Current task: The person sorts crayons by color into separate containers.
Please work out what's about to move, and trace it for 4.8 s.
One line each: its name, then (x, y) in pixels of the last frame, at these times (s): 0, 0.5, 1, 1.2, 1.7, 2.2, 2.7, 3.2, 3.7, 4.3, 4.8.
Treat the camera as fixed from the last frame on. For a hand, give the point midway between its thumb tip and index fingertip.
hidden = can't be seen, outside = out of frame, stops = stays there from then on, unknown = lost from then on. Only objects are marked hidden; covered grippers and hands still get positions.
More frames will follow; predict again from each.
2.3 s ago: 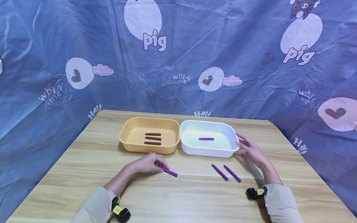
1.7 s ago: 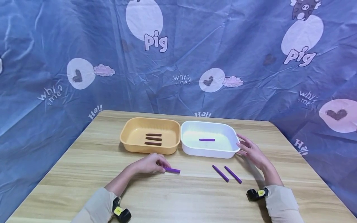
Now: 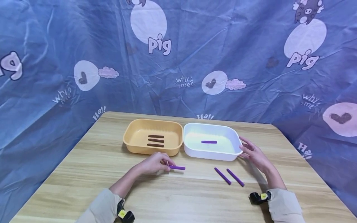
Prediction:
purple crayon: (177, 168) (177, 166) (184, 162) (187, 161) (196, 153) (207, 140) (213, 138) (214, 141) (211, 145) stops
left hand: (175, 170) (176, 169) (182, 164) (185, 163) (194, 155) (206, 142) (212, 140) (214, 142) (212, 146) (214, 143) (218, 146)

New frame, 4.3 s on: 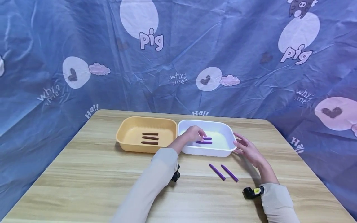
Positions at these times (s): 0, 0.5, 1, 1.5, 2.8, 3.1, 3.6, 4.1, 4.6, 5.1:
purple crayon: (217, 172) (217, 172) (217, 172) (217, 172) (217, 173) (216, 173) (220, 170) (221, 170) (221, 165) (223, 159)
left hand: (209, 140) (213, 143) (221, 164) (220, 170) (217, 176) (217, 175) (219, 172) (220, 171) (220, 167) (223, 160)

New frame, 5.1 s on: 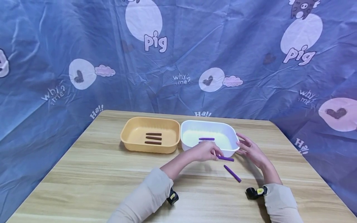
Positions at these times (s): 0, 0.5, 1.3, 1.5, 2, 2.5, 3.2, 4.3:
purple crayon: (225, 159) (224, 138) (210, 130) (209, 132) (206, 134) stops
left hand: (225, 160) (224, 141) (212, 132) (210, 133) (207, 136) (207, 136) (213, 135) (239, 170)

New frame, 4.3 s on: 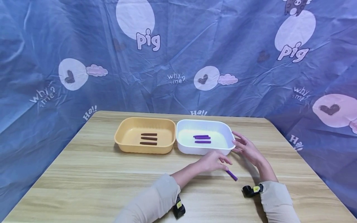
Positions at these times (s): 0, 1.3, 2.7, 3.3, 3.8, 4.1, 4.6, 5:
purple crayon: (229, 173) (230, 171) (227, 163) (230, 156) (218, 139) (214, 132) (206, 130) (203, 131)
left hand: (235, 169) (230, 174) (227, 165) (229, 157) (218, 140) (213, 133) (207, 130) (204, 131)

